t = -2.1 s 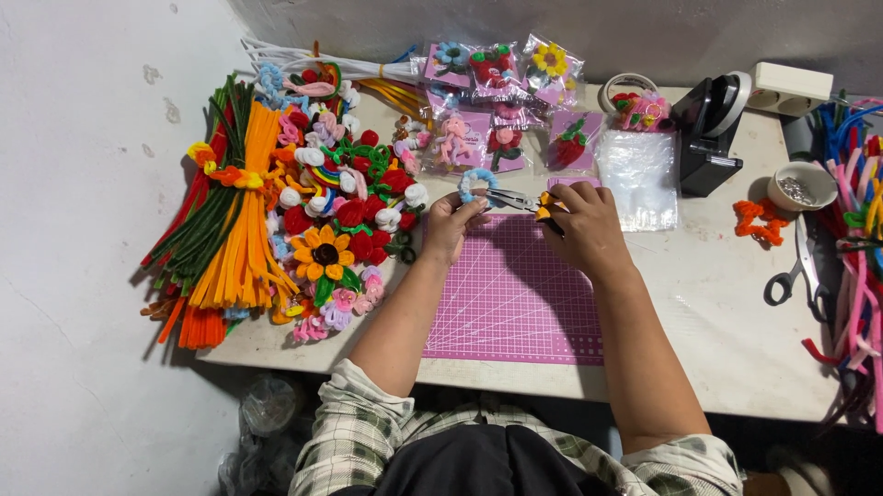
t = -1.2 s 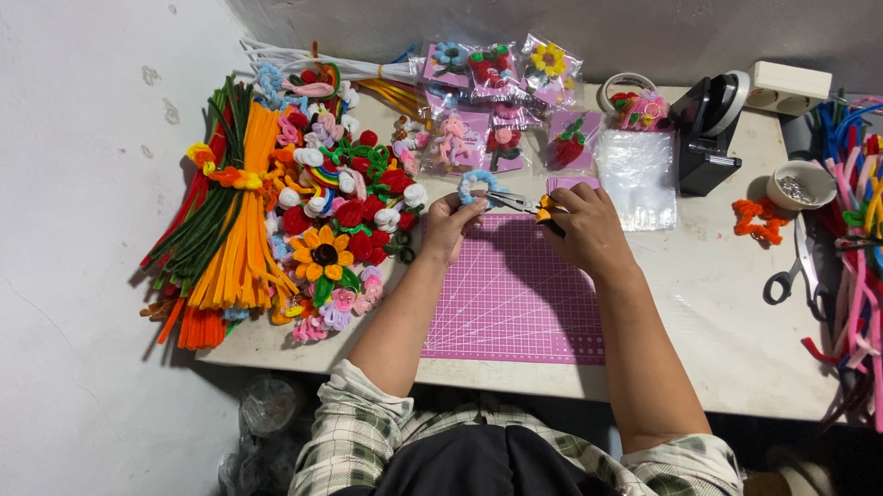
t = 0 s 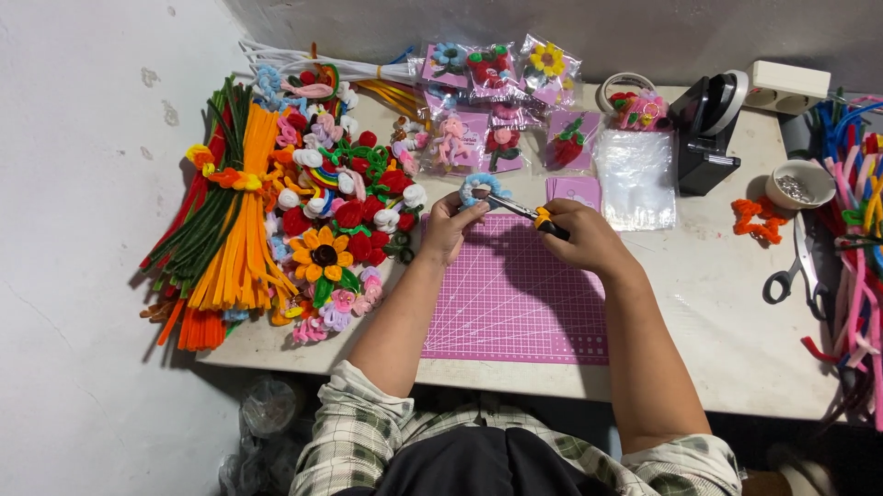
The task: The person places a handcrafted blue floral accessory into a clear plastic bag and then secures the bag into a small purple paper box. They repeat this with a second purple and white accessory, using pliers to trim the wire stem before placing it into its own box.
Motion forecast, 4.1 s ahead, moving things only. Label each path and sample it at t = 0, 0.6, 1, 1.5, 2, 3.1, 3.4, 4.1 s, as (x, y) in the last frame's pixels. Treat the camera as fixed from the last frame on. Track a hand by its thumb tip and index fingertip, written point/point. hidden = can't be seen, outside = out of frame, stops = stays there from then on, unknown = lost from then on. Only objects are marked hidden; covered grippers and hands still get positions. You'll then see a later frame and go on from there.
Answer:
light blue pipe-cleaner keychain: (481, 187) (483, 187) (483, 190) (484, 190) (507, 234) (504, 215) (505, 213) (476, 192)
orange and black pliers: (537, 216) (537, 219) (536, 222) (550, 206) (541, 198) (533, 203) stops
left hand: (489, 206)/(482, 194) (487, 207)/(481, 196) (488, 209)/(481, 197) (487, 209)/(476, 196) (517, 238)/(517, 237) (513, 235)/(501, 207) (513, 228)/(503, 205) (480, 200)/(470, 183)
right hand: (541, 236)/(552, 242) (542, 241)/(554, 251) (542, 243)/(550, 253) (545, 234)/(547, 242) (519, 225)/(525, 219) (513, 221)/(518, 214) (514, 222)/(518, 217) (532, 222)/(539, 215)

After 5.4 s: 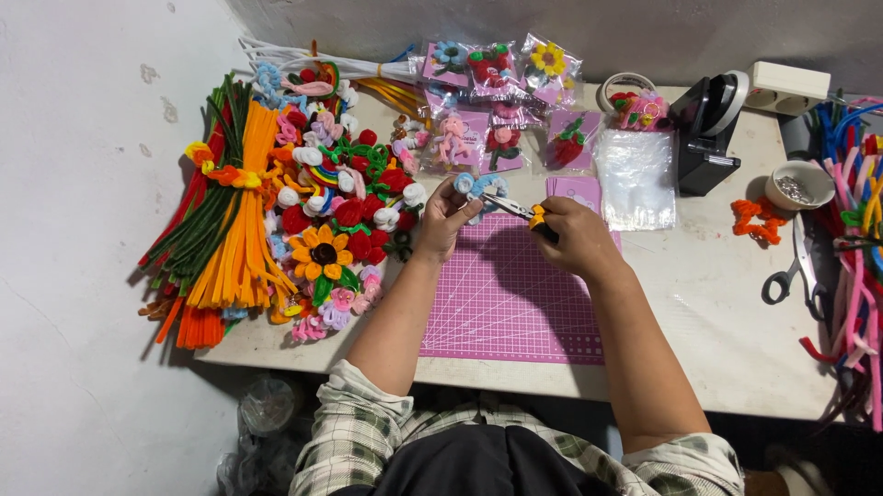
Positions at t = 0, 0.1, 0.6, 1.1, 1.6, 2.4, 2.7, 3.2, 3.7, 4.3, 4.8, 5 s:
light blue pipe-cleaner keychain: (477, 192) (477, 190) (478, 190) (479, 191) (477, 191) (477, 191) (477, 191) (492, 206) (502, 218) (501, 220) (500, 232) (502, 233)
orange and black pliers: (530, 214) (528, 209) (532, 205) (533, 204) (531, 207) (531, 212) (532, 212) (802, 184) (754, 212) (749, 199) (704, 216) (693, 223)
left hand: (483, 202)/(472, 178) (480, 200)/(468, 178) (483, 198)/(472, 176) (482, 197)/(472, 175) (482, 196)/(470, 178) (482, 200)/(470, 176) (481, 198)/(472, 175) (493, 212)/(495, 192) (494, 210)/(489, 205) (496, 211)/(492, 206) (501, 218)/(501, 210) (502, 219)/(500, 217)
right hand: (536, 235)/(542, 229) (533, 230)/(538, 225) (538, 223)/(543, 212) (540, 222)/(544, 212) (539, 226)/(544, 218) (535, 231)/(545, 227) (537, 230)/(543, 228) (774, 181)/(764, 179) (738, 208)/(775, 221) (739, 201)/(753, 208) (743, 199)/(753, 199) (759, 204)/(789, 186)

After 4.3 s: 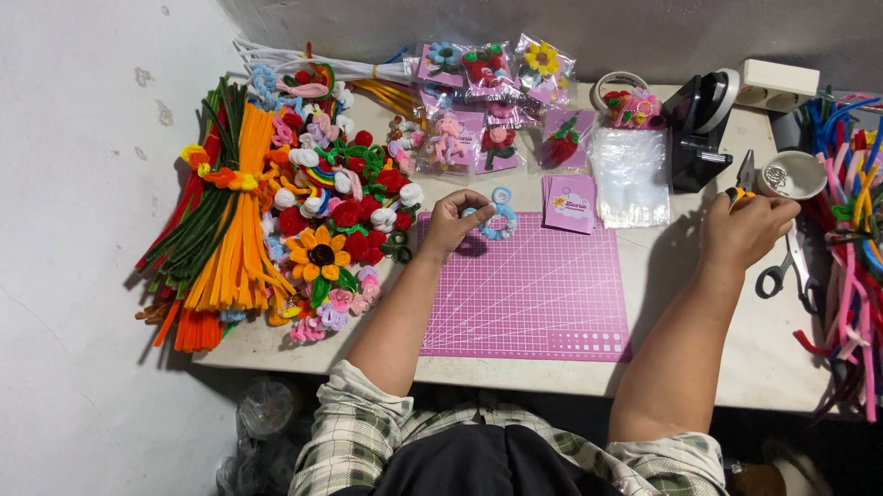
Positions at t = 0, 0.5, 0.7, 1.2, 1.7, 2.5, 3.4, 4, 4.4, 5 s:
light blue pipe-cleaner keychain: (498, 218) (497, 229) (499, 231) (497, 241) (497, 249) (497, 268) stops
orange and black pliers: (742, 190) (698, 208) (688, 213) stops
white cup of metal rings: (793, 175) (793, 175) (792, 175) (766, 181) (747, 192) stops
clear plastic bag: (631, 179) (631, 179) (631, 179) (631, 179) (631, 179) (631, 179) (627, 165) (584, 185) (496, 213) (514, 199)
left hand: (493, 209)/(489, 204) (498, 215)/(498, 207) (499, 217)/(497, 214) (502, 227)/(499, 224) (506, 237)/(506, 232) (496, 227)/(497, 224) (443, 181)/(453, 180) (467, 188)/(470, 183) (455, 205)/(495, 175) (484, 206)/(475, 167)
right hand: (732, 196)/(746, 203) (736, 193)/(746, 194) (751, 199)/(781, 180) (748, 198)/(753, 187) (688, 166)/(685, 156) (616, 195)/(620, 185) (589, 198)/(594, 171) (607, 167)/(609, 170) (514, 207)/(501, 196) (548, 187)/(558, 170)

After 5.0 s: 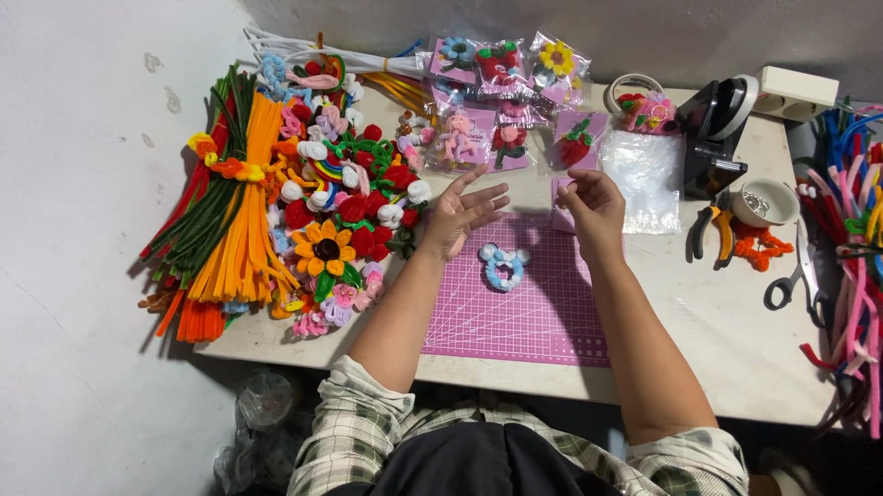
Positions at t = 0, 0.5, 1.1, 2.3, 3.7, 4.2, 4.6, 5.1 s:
light blue pipe-cleaner keychain: (504, 269) (504, 269) (504, 269) (504, 269) (504, 269) (504, 269) (506, 271) (561, 227)
clear plastic bag: (524, 200) (525, 201) (514, 196) (514, 196) (519, 209) (500, 185) (502, 187) (504, 193)
purple logo card: (566, 207) (566, 207) (575, 207) (603, 176) (521, 204) (496, 183) (497, 186) (500, 191)
left hand: (493, 206)/(485, 165) (491, 204)/(488, 187) (491, 197)/(484, 185) (491, 198)/(485, 187) (504, 211)/(492, 197) (485, 193)/(476, 183) stops
right hand: (559, 189)/(569, 171) (559, 188)/(566, 187) (563, 224)/(582, 188) (635, 168)/(642, 164) (541, 211)/(547, 204) (529, 235)/(531, 223) (513, 277)/(501, 249) (558, 246)/(565, 217)

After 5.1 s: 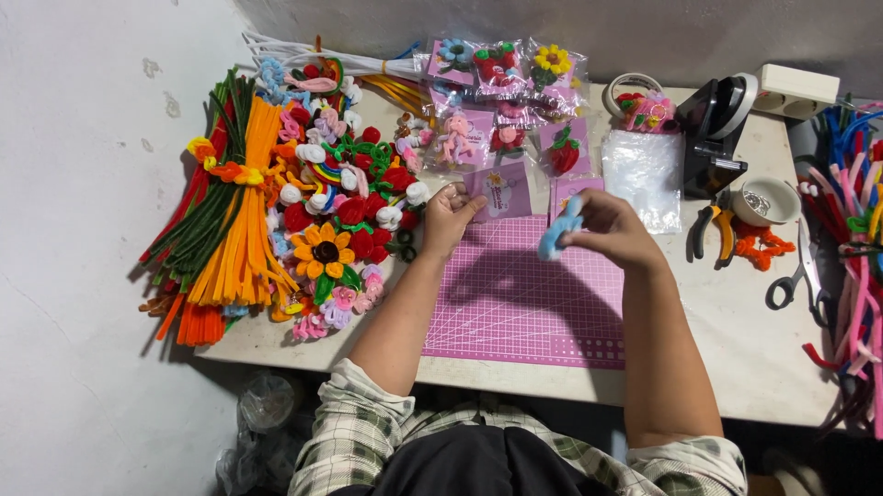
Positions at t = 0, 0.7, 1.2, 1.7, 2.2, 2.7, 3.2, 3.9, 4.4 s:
light blue pipe-cleaner keychain: (560, 227) (558, 196) (537, 202) (526, 207) (520, 205) (511, 209) stops
clear plastic bag: (504, 193) (514, 203) (520, 210) (515, 216) (511, 212) (505, 216) (502, 216) (509, 221) (502, 214)
purple logo card: (498, 192) (507, 201) (509, 210) (505, 216) (502, 214) stops
left hand: (488, 197)/(474, 189) (494, 207)/(482, 193) (500, 215)/(491, 198) (505, 222)/(500, 194) (499, 214)/(496, 196) (494, 220)/(493, 204) (498, 220)/(497, 201) (501, 221)/(500, 202) (499, 214)/(498, 196)
right hand: (557, 246)/(565, 217) (563, 208)/(574, 195) (548, 213)/(555, 198) (545, 214)/(543, 204) (564, 201)/(550, 198) (569, 196)/(535, 203) (573, 194)/(532, 219) (582, 195)/(532, 195) (577, 194)/(536, 207)

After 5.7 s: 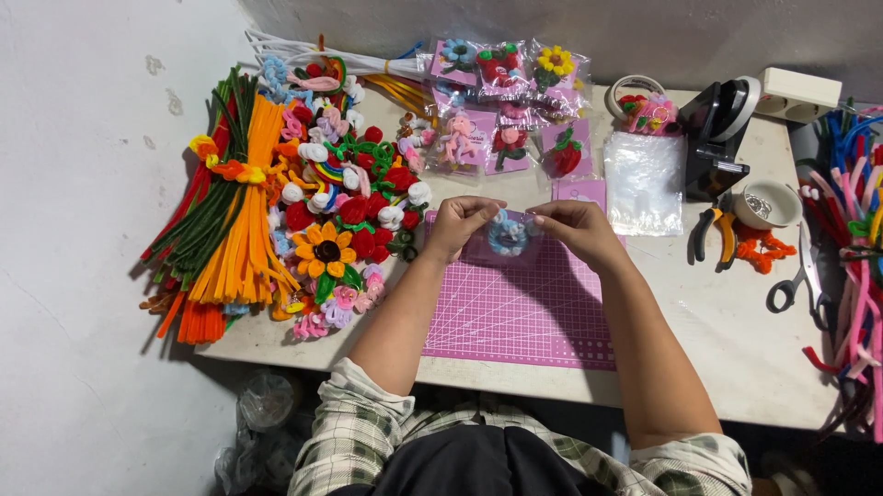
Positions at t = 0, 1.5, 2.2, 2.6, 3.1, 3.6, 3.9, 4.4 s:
clear plastic bag: (505, 234) (510, 232) (510, 192) stops
purple logo card: (502, 240) (507, 239) (514, 188) (509, 185) (519, 196) stops
left hand: (500, 203)/(503, 200) (500, 202)/(507, 201) (459, 182)/(482, 177) (500, 213)/(471, 167) (505, 215)/(493, 183) (498, 212)/(480, 175) stops
right hand: (528, 221)/(527, 216) (544, 210)/(543, 202) (535, 212)/(537, 203) (544, 204)/(555, 189) (537, 214)/(546, 198) (683, 164)/(689, 155) (742, 157)/(758, 160) (747, 143)/(741, 153)

